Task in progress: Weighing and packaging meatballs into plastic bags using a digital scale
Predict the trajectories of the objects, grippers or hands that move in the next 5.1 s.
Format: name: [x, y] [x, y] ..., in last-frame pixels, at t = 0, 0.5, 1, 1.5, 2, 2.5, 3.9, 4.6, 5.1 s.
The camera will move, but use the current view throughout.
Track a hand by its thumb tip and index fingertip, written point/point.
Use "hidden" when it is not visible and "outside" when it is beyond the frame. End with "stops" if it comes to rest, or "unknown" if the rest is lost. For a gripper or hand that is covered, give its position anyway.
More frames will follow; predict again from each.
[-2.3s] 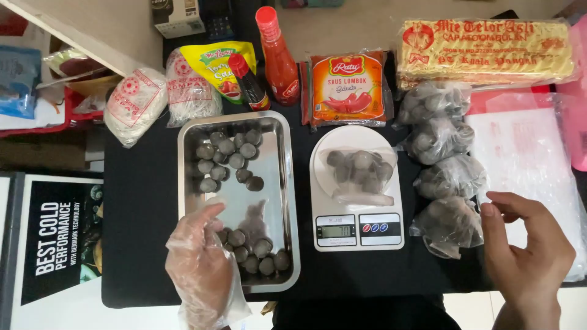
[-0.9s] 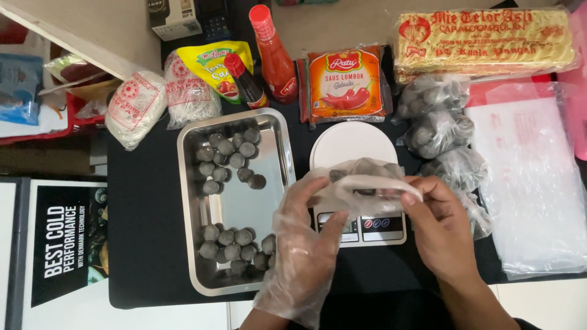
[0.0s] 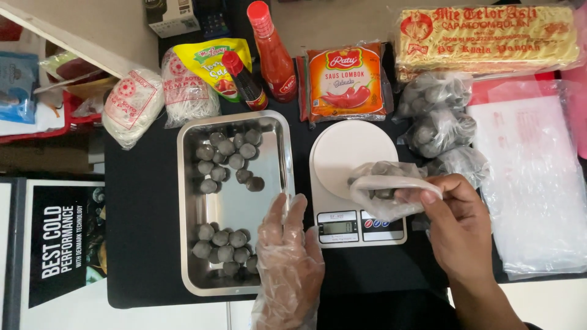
clear plastic bag of meatballs with rolled rim: [390, 188] [376, 202] [384, 202] [366, 199] [371, 206] [381, 207] [369, 203] [361, 152] [361, 154]
left hand: [307, 231]/[299, 196] [341, 200]/[343, 200] [325, 205]/[314, 182] [338, 194]/[343, 188] [347, 200]/[353, 203] [355, 214]/[349, 187] [339, 197]/[338, 200] [347, 180]/[340, 158] [346, 180]/[344, 177]
right hand: [427, 193]/[426, 196] [406, 207]/[411, 203] [416, 197]/[417, 200] [392, 205]/[395, 199] [402, 197]/[400, 209] [406, 199]/[409, 204] [396, 208]/[397, 200] [388, 169]/[386, 157] [377, 183]/[388, 158]

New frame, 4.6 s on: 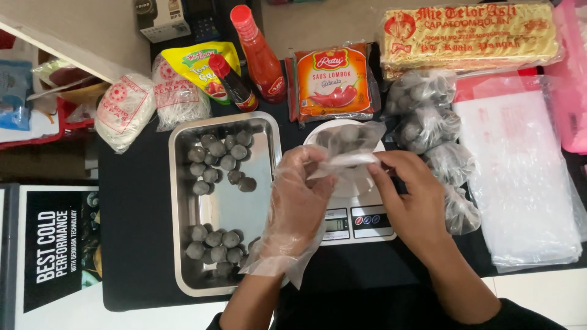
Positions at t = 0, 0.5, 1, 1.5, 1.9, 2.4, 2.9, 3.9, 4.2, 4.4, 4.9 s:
clear plastic bag of meatballs with rolled rim: [349, 151] [349, 154] [347, 167] [355, 177] [352, 162] [348, 159] stops
dark gray meatball: [247, 184] [247, 184] [247, 184] [247, 184] [247, 184] [247, 184] [247, 184] [247, 184] [247, 184] [250, 188] [258, 198]
left hand: [335, 179]/[327, 158] [335, 179]/[333, 176] [350, 187]/[327, 186] [342, 188]/[338, 179] [329, 166]/[327, 174] [330, 181]/[330, 170] [263, 188]/[256, 184] [240, 203]/[243, 195] [246, 195]/[242, 179] [246, 202]/[243, 185] [265, 200]/[262, 187]
right hand: [374, 167]/[373, 156] [365, 181]/[375, 157] [368, 182]/[369, 165] [371, 180]/[368, 166] [374, 170]/[375, 156] [369, 180]/[369, 158] [418, 195]/[423, 179] [433, 198]/[431, 196] [429, 200]/[426, 196] [426, 203]/[421, 200] [421, 207]/[415, 202]

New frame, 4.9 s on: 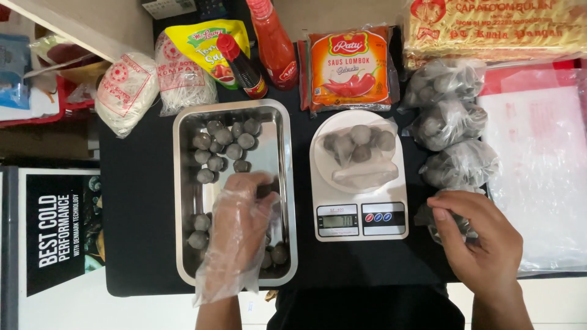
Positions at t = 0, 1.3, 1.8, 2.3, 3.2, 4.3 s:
dark gray meatball: [264, 191] [315, 228] [322, 222] [323, 222] [345, 195] hidden
left hand: [272, 193]/[268, 179] [331, 238]/[321, 224] [329, 236]/[328, 201] [333, 232]/[326, 213] [356, 198]/[348, 184] [335, 163]/[335, 166]
right hand: [439, 208]/[433, 203] [422, 219]/[414, 215] [419, 218]/[412, 214] [416, 220]/[409, 215] [381, 189]/[377, 164] [402, 165]/[401, 140]

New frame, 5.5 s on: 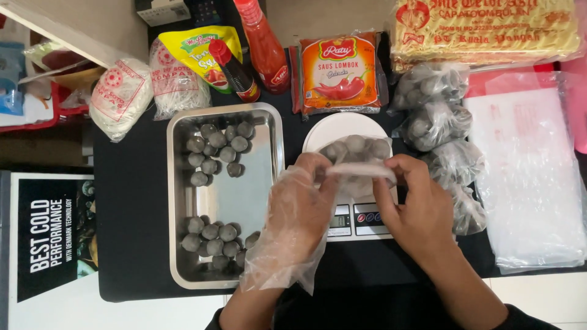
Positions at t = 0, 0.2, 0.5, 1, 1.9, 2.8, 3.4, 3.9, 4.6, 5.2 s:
left hand: [335, 171]/[331, 172] [336, 178]/[328, 169] [332, 176]/[329, 178] [338, 189]/[327, 176] [229, 207]/[239, 202] [262, 201]/[264, 194] [229, 202]/[241, 188] [243, 193]/[242, 181] [243, 161]/[225, 141] [205, 137]/[195, 152]
right hand: [379, 179]/[393, 160] [371, 184]/[392, 150] [369, 178]/[383, 142] [365, 187]/[390, 143] [440, 204]/[452, 185] [442, 203]/[439, 194] [443, 202]/[437, 196] [439, 204]/[433, 198] [430, 207]/[424, 199] [423, 211]/[415, 203]

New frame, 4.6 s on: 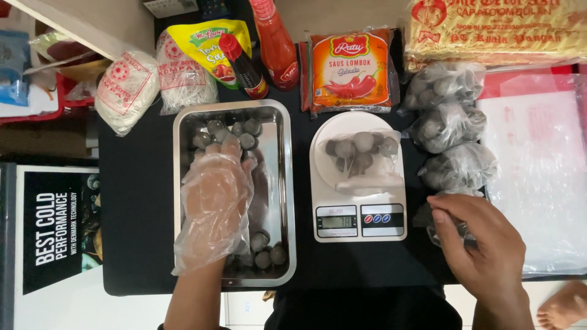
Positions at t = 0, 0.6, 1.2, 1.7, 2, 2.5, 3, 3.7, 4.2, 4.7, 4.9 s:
clear plastic bag of meatballs with rolled rim: [363, 159] [363, 159] [363, 159] [363, 159] [363, 159] [363, 159] [363, 159] [361, 159] [369, 188] [368, 205] [360, 207]
gray meatball: hidden hidden [279, 196] [329, 225] [330, 219] [330, 217] [328, 217] [314, 217] [321, 221] [364, 198] hidden
left hand: [249, 159]/[231, 139] [211, 134]/[201, 150] [298, 205]/[293, 187] [335, 246]/[334, 220] [325, 231]/[330, 207] [327, 229]/[329, 214] [327, 222]/[333, 208] [326, 231]/[315, 210] [331, 229]/[318, 210] [330, 208]/[313, 184] [334, 207]/[338, 200]
right hand: [440, 211]/[433, 203] [432, 214]/[425, 206] [429, 213]/[421, 207] [426, 211]/[417, 206] [423, 211]/[416, 206] [422, 213]/[414, 206] [419, 213]/[410, 206] [388, 186]/[392, 166] [404, 191]/[404, 180] [418, 199]/[407, 192] [403, 206]/[391, 198]

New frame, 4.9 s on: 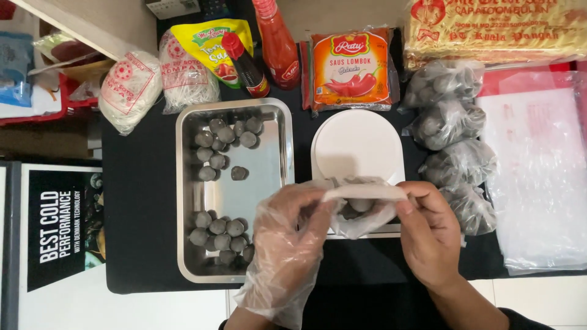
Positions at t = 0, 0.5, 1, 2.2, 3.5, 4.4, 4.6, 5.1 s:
clear plastic bag of meatballs with rolled rim: [361, 204] [368, 169] [358, 166] [357, 157] stops
left hand: [336, 203]/[340, 196] [339, 171]/[339, 166] [344, 188]/[325, 156] [222, 192]/[227, 180] [233, 190]/[235, 178] [230, 191]/[235, 180] [232, 190]/[232, 177] [249, 184]/[244, 169]
right hand: [404, 203]/[392, 195] [407, 176]/[405, 165] [380, 196]/[387, 170] [475, 182]/[467, 179] [485, 184]/[477, 181] [479, 187]/[470, 182] [468, 188]/[461, 184] [452, 197]/[445, 191]

